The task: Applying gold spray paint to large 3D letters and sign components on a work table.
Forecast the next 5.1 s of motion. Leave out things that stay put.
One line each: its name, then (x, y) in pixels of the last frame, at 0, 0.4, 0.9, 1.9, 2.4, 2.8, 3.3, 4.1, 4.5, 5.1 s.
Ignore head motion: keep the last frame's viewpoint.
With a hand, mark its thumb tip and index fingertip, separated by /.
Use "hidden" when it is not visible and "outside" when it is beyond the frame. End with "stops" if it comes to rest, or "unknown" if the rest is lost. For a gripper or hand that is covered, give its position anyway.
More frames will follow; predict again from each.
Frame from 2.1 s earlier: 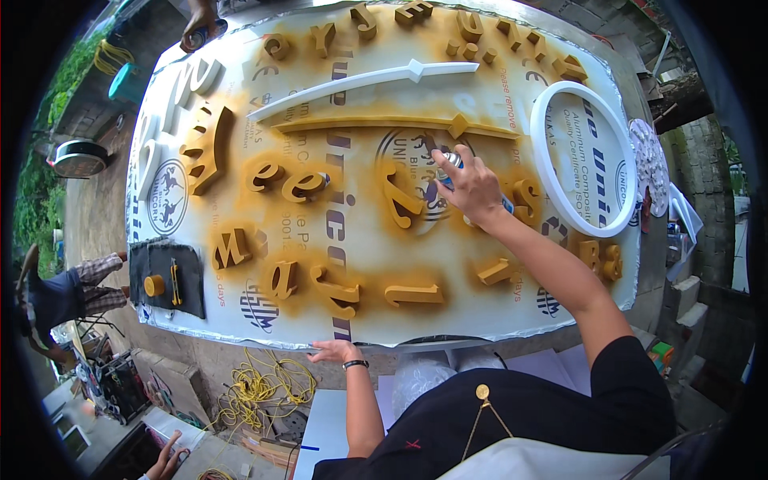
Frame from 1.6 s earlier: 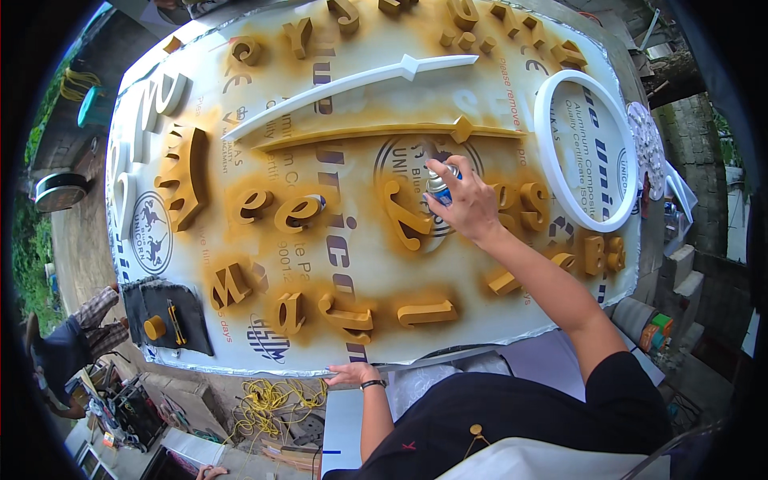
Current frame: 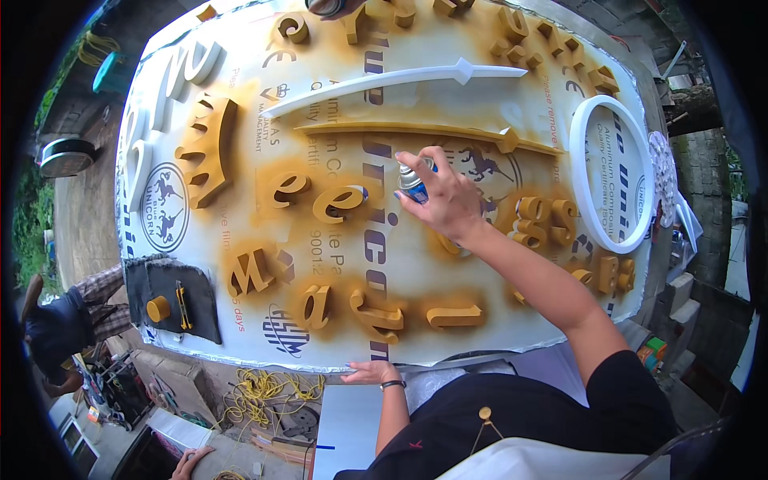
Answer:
blue spray paint can: (419, 181) (397, 178) (356, 178) (534, 236) (502, 214) (475, 204) (454, 189) (611, 334) (611, 388) (646, 366)
left hand: (346, 365)/(339, 373) (349, 363)/(340, 374) (350, 362)/(341, 374) (340, 361)/(335, 372) (340, 362)/(336, 371) (341, 362)/(335, 370) (342, 361)/(336, 371) (337, 357)/(332, 368) (321, 363)/(321, 367) (391, 381)/(399, 372)
right hand: (405, 194)/(404, 157) (384, 193)/(379, 156) (346, 193)/(336, 159) (515, 208)/(537, 178) (483, 193)/(498, 165) (457, 191)/(471, 160) (435, 192)/(445, 158) (642, 308)/(622, 286) (650, 359)/(639, 336) (654, 355)/(669, 337)

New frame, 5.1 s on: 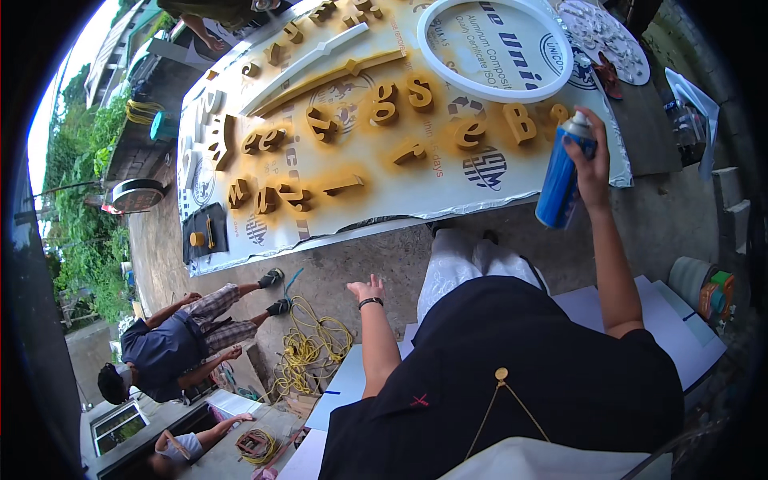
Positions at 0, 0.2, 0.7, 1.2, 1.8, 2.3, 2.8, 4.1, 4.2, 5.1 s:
blue spray paint can: (564, 173) (506, 111) (378, 89) (374, 84) (375, 81) (399, 78) (394, 65) (680, 212) (688, 225) (684, 225)
left hand: (344, 283)/(364, 285) (326, 265)/(344, 267) (328, 262)/(344, 270) (328, 262)/(344, 268) (328, 263)/(345, 265) (332, 264)/(347, 268) (328, 257)/(343, 263) (484, 313)/(475, 315) (465, 294)/(454, 297) (482, 356)/(486, 359)
right hand: (559, 145)/(570, 112) (488, 102)/(487, 68) (363, 84)/(363, 62) (363, 75)/(369, 56) (364, 68)/(371, 52) (389, 59)/(400, 44) (390, 59)/(395, 33) (700, 206)/(689, 196) (707, 212)/(696, 201) (706, 216)/(698, 203)

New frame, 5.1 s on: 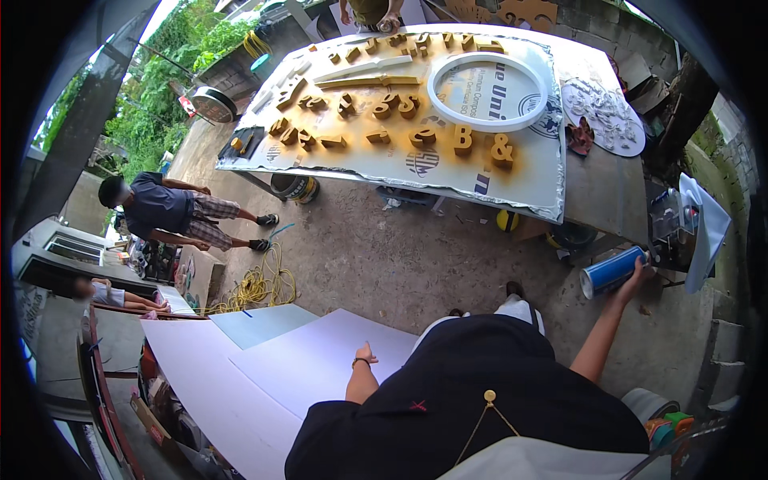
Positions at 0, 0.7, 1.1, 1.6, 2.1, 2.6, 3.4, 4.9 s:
blue spray paint can: (613, 271) (633, 212) (626, 192) (612, 185) (572, 180) (566, 163) (567, 214) (401, 90)
left hand: (366, 340)/(371, 350) (430, 284)/(418, 284) (431, 310)/(422, 318) (349, 172)/(343, 174) (362, 124)/(362, 130) (352, 122)/(354, 133) (373, 79)/(381, 84) (308, 180)/(298, 191)
right hand: (643, 260)/(640, 253) (653, 197)/(652, 197) (644, 175)/(641, 175) (631, 170)/(632, 176) (596, 161)/(592, 171) (588, 144)/(583, 153) (592, 195)/(581, 197) (395, 96)/(383, 85)

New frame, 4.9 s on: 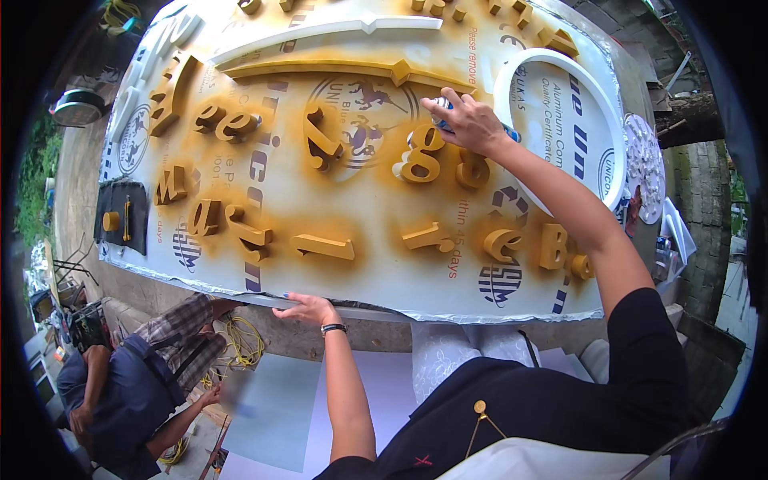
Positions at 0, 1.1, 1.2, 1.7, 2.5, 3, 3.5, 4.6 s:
blue spray paint can: (466, 122) (482, 127) (486, 127) (504, 128) (549, 134) (554, 187) (458, 138) (461, 110)
right hand: (442, 125)/(426, 100) (462, 131)/(448, 105) (467, 132)/(453, 105) (487, 136)/(476, 105) (567, 105)/(581, 86) (599, 143)/(576, 122) (431, 121)/(428, 85) (445, 116)/(428, 88)

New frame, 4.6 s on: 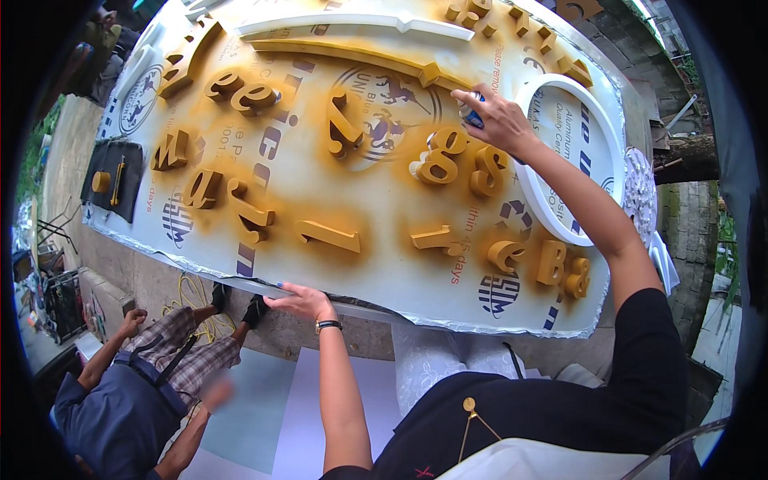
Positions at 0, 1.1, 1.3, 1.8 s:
blue spray paint can: (486, 119) (499, 133) (511, 136) (531, 141)
right hand: (469, 123)/(459, 93) (486, 138)/(474, 109) (494, 141)/(484, 113) (515, 146)/(508, 117)

